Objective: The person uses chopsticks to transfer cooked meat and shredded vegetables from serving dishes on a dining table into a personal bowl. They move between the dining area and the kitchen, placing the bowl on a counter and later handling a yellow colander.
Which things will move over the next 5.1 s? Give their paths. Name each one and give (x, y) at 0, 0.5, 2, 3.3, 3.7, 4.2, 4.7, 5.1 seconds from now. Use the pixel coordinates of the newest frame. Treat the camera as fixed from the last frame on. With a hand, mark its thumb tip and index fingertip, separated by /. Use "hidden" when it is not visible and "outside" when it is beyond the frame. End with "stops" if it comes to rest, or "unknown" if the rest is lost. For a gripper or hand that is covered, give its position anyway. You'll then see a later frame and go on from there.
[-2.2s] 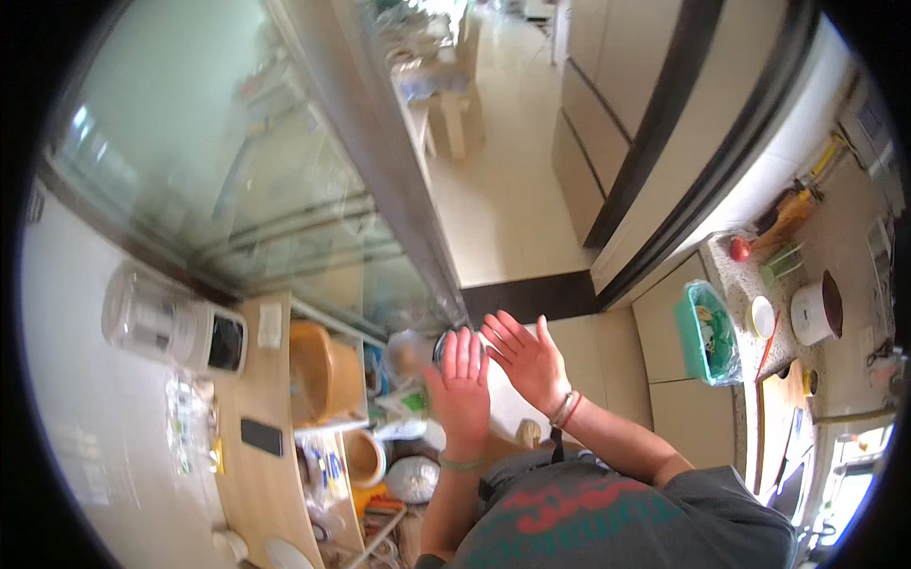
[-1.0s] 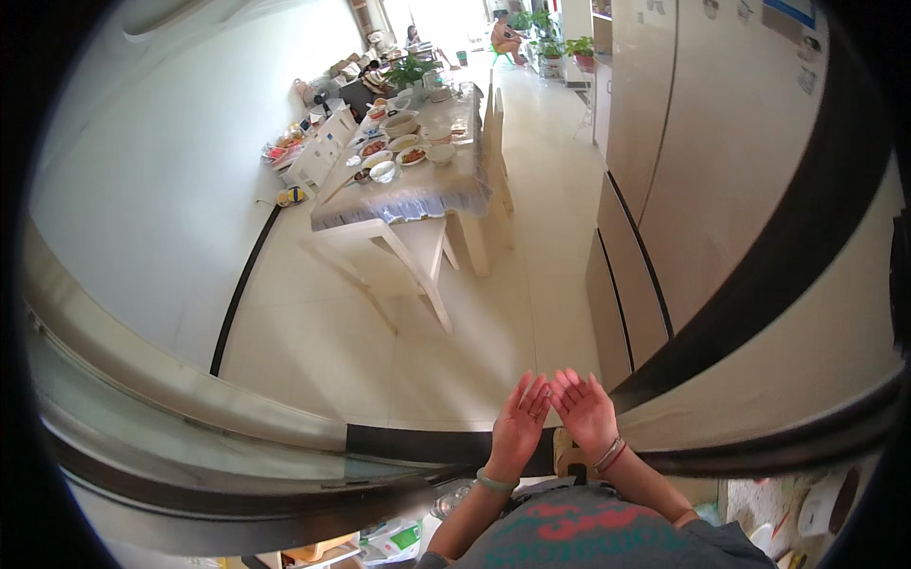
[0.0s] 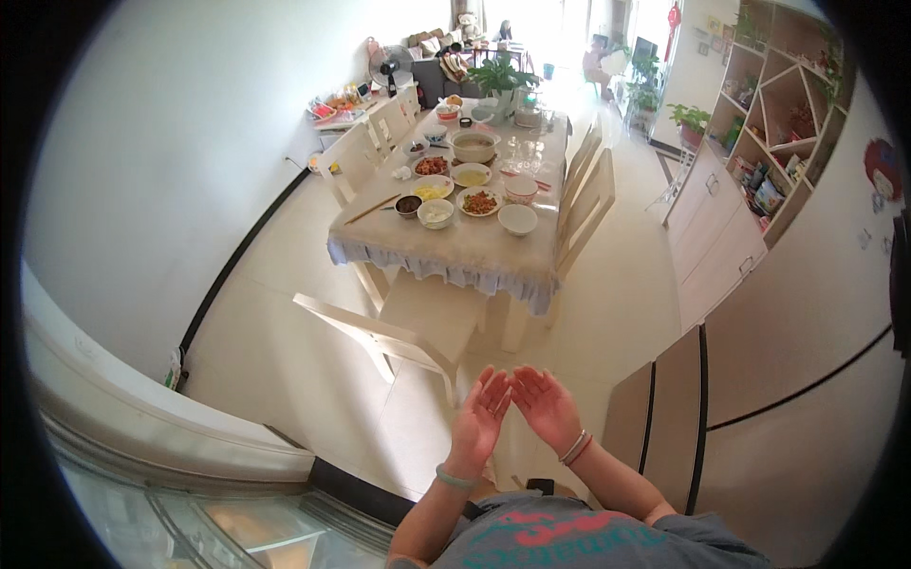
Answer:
white ceramic bowl: (416, 148) (416, 148) (416, 148) (367, 210) (368, 217) (382, 221) (394, 221) (399, 230)
wooden chopsticks: (373, 209) (373, 209) (373, 209) (373, 209) (373, 220) (373, 169) (435, 169) (427, 185)
clump of cooked meat slices: hidden hidden (412, 145) (365, 202) (366, 208) (380, 213) (392, 212) (399, 220)
single cooked meat slice: hidden hidden (407, 148) (369, 208) (370, 213) (381, 219) (391, 219) (396, 227)
left hand: (478, 383)/(491, 368) (462, 292)/(469, 283) (402, 178)/(404, 180) (369, 212)/(358, 218) (372, 223)/(361, 229) (382, 229)/(370, 236) (387, 231)/(379, 239) (385, 240)/(388, 246)
right hand: (548, 372)/(527, 368) (518, 275)/(502, 273) (421, 162)/(416, 169) (384, 201)/(390, 208) (375, 221)/(372, 220) (378, 175)/(379, 173) (428, 176)/(429, 178) (419, 195)/(422, 194)

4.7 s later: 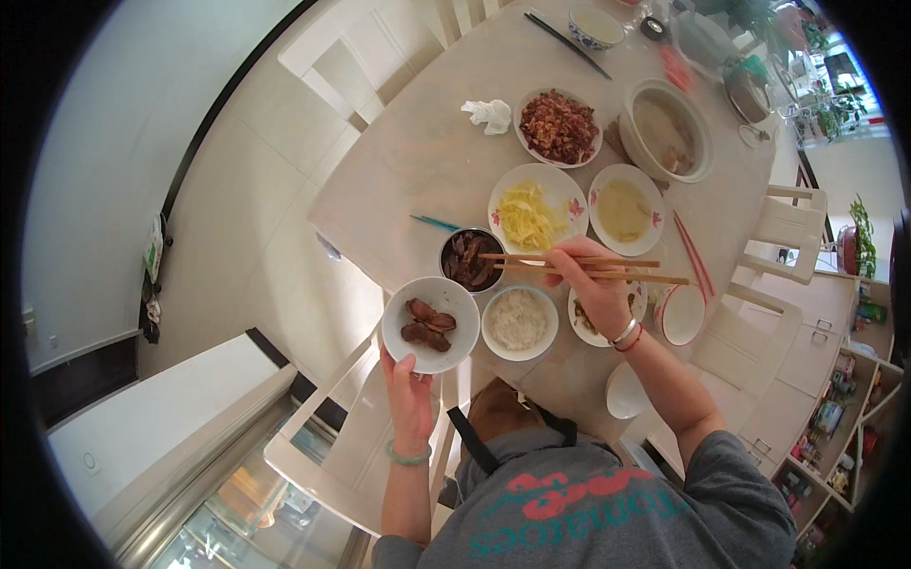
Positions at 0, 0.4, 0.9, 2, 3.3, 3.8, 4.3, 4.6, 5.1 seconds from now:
white ceramic bowl: (430, 324) (437, 336) (452, 347) (463, 318) (451, 332) (456, 323) (415, 303) (402, 251) (425, 174)
wooden chopsticks: (576, 266) (536, 254) (543, 248) (542, 288) (520, 255) (534, 294) (556, 279) (527, 276) (504, 207)
clump of cooked meat slices: (431, 314) (442, 323) (459, 335) (466, 310) (478, 268) hidden hidden hidden hidden
single cooked meat slice: (424, 337) (430, 343) (442, 350) (449, 327) (455, 318) (458, 308) (471, 273) (475, 266) hidden
left hand: (411, 359)/(395, 328) (405, 358)/(411, 331) (417, 359)/(422, 332) (431, 336)/(422, 308) (417, 347)/(418, 324) (426, 342)/(419, 316) (385, 329)/(388, 305) (385, 287)/(380, 262) (400, 198)/(399, 183)
right hand: (550, 260)/(549, 260) (508, 265)/(517, 260) (506, 251)/(510, 255) (523, 273)/(511, 296) (494, 267)/(497, 264) (501, 287)/(498, 301) (518, 274)/(521, 283) (494, 278)/(500, 275) (500, 198)/(502, 191)

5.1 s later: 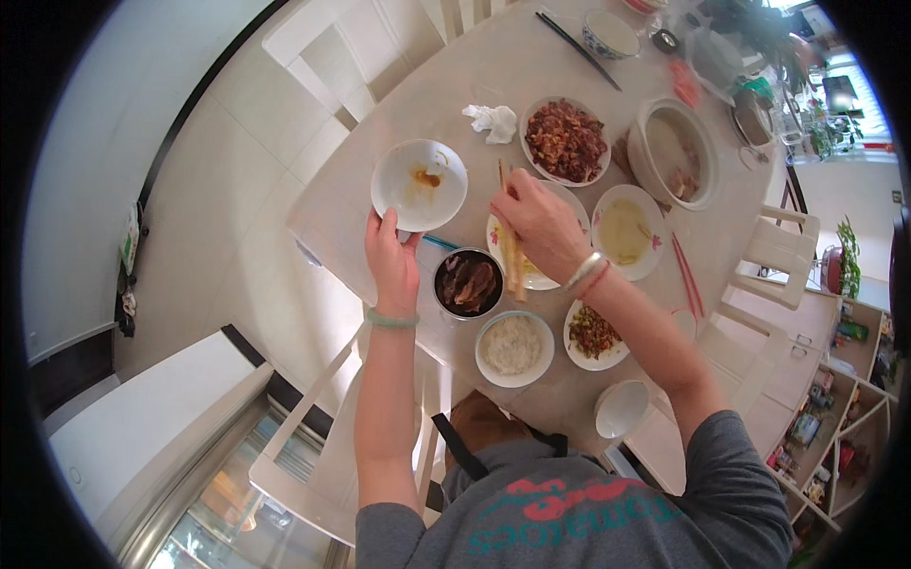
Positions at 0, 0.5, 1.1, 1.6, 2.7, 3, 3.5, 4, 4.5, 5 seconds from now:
metal bowl of dark meat: (468, 283) (468, 283) (456, 305) (462, 458) outside outside outside outside outside outside
wooden chopsticks: (510, 235) (469, 204) (477, 185) (477, 185) hidden hidden hidden hidden hidden hidden
left hand: (390, 210)/(388, 191) (399, 253)/(392, 238) (435, 311)/(424, 281) (439, 429)/(420, 395) outside outside outside/(171, 560) (169, 558)/(159, 541) (172, 561)/(163, 544) outside/(192, 567)
right hand: (503, 219)/(505, 211) (479, 187)/(480, 181) (485, 187)/(483, 175) (472, 342)/(459, 331) outside outside/(184, 562) (102, 493)/(97, 482) (96, 477)/(79, 459) (90, 468)/(77, 461) (131, 536)/(134, 533)

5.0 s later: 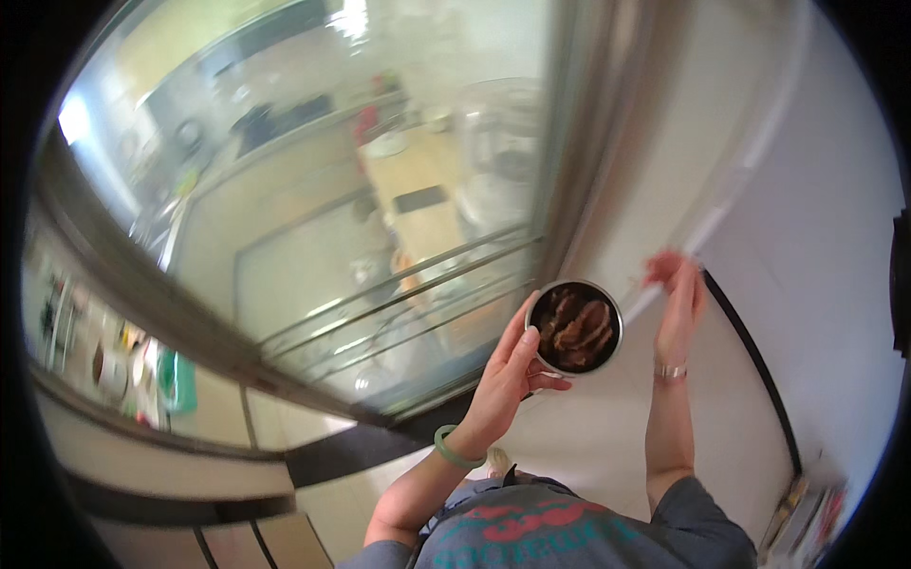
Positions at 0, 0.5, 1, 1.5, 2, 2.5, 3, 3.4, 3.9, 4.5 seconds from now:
metal bowl of dark meat: (574, 327) (285, 449) (185, 437) (174, 371) (188, 300) (239, 250) (311, 194) (404, 171) (448, 168) (454, 161)
left hand: (541, 327)/(542, 297) (267, 461)/(282, 433) (185, 451)/(198, 435) (174, 388)/(186, 381) (188, 309)/(199, 305) (235, 260)/(247, 255) (307, 202)/(319, 199) (397, 178)/(408, 176) (441, 173)/(451, 172) (445, 166)/(454, 169)
right hand: (694, 258)/(671, 245) (327, 413)/(320, 414) (214, 418)/(217, 427) (197, 366)/(204, 362) (210, 304)/(218, 304) (260, 262)/(270, 263) (327, 208)/(337, 212) (416, 187)/(421, 192) (455, 185)/(457, 187) (456, 180)/(462, 186)

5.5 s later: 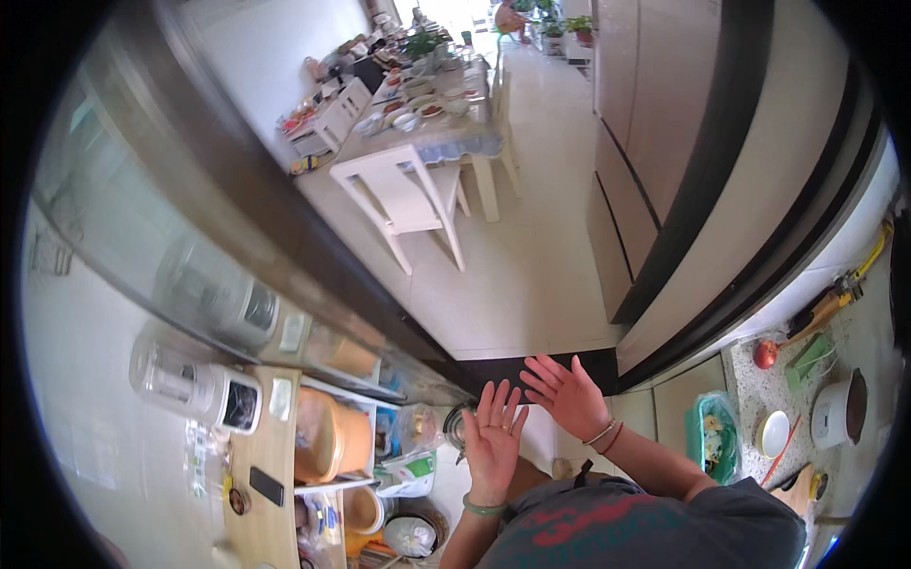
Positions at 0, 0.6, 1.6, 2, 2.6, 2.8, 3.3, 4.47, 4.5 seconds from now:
left hand: (460, 412)/(489, 385) (514, 254)/(533, 241) (463, 128)/(469, 124) (441, 117)/(445, 115) (416, 107)/(420, 109) (412, 112)/(415, 114) (431, 108)/(434, 110) (436, 92)/(441, 94) (436, 91)/(440, 92)
right hand: (574, 357)/(535, 356) (598, 219)/(567, 220) (503, 107)/(486, 114) (471, 97)/(457, 103) (447, 95)/(437, 100) (450, 94)/(442, 98) (465, 85)/(462, 88) (455, 88)/(456, 88) (451, 90)/(451, 89)

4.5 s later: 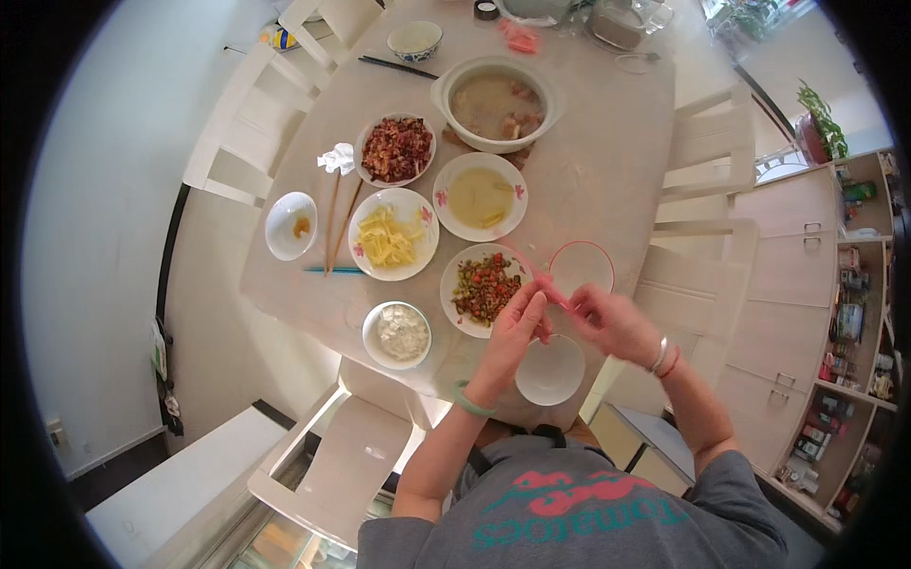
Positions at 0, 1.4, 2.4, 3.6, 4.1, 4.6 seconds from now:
pink chopsticks: (552, 292) (507, 326) (535, 337) (544, 313) (501, 338) (522, 324)
floral plate of yellow shredded vegetables: (393, 233) (398, 233) (393, 286) (422, 306) (437, 308) (435, 309)
yellow shredded vegetables: (387, 238) (387, 238) (385, 290) (415, 308) (440, 303) (463, 292)
left hand: (534, 295)/(547, 285) (369, 263)/(369, 254) (352, 319)/(348, 302) (378, 323)/(374, 307) (395, 321)/(389, 308) (395, 314)/(388, 301)
right hand: (580, 308)/(583, 295) (523, 328)/(519, 322) (543, 344)/(536, 336) (558, 323)/(554, 316) (510, 348)/(504, 337) (526, 330)/(523, 321)

